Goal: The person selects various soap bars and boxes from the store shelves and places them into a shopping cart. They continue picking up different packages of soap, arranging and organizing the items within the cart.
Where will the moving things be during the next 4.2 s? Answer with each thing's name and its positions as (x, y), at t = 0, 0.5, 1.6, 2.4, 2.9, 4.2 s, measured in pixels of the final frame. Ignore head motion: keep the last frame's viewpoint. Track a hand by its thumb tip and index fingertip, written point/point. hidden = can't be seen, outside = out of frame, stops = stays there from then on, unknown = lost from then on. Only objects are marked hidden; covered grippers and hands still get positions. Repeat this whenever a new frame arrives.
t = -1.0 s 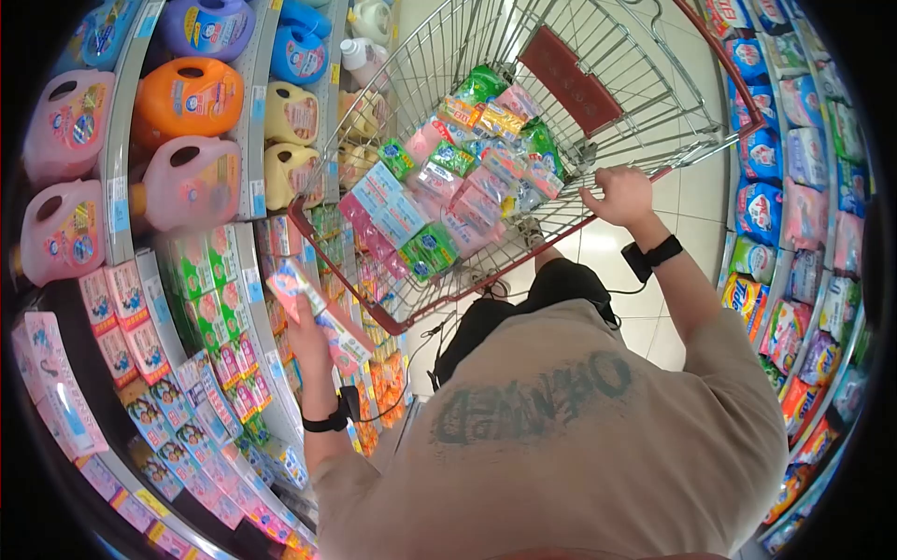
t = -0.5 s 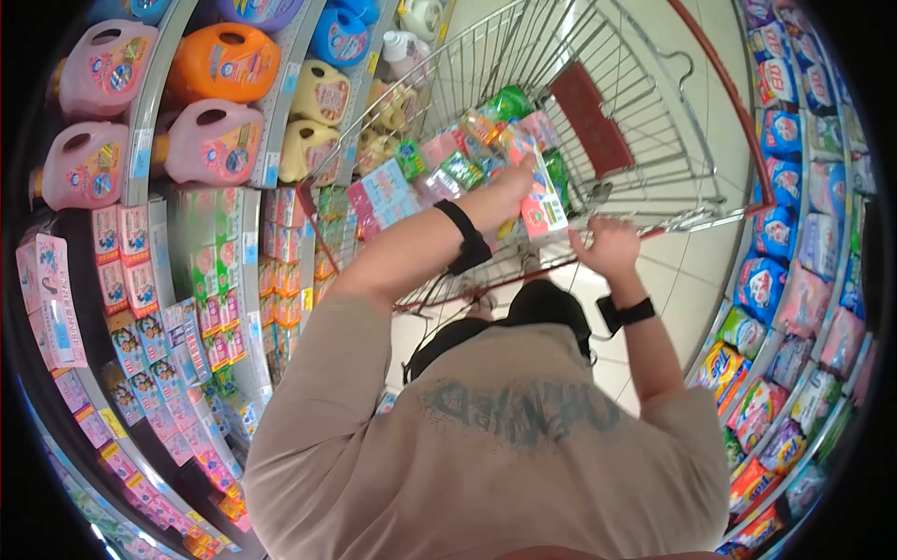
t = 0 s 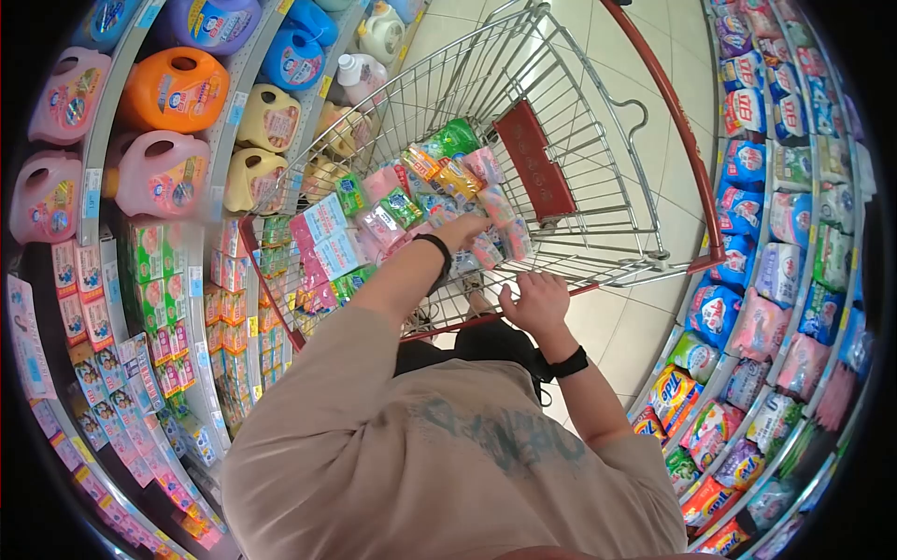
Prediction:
pink and white soap multipack: (505, 223) (480, 243) hidden hidden hidden hidden
metal shopping cart with red trim: (476, 189) (436, 220) (419, 325) (465, 321) (483, 316) (419, 311)
left hand: (495, 218)/(488, 227) (364, 320)/(347, 303) (419, 404)/(389, 379) (449, 398)/(404, 382) (452, 393)/(404, 380) (424, 389)/(396, 360)
right hand: (507, 288)/(522, 289) (483, 304)/(498, 284) (505, 342)/(527, 317) (527, 351)/(549, 326) (529, 360)/(546, 329) (442, 383)/(463, 355)

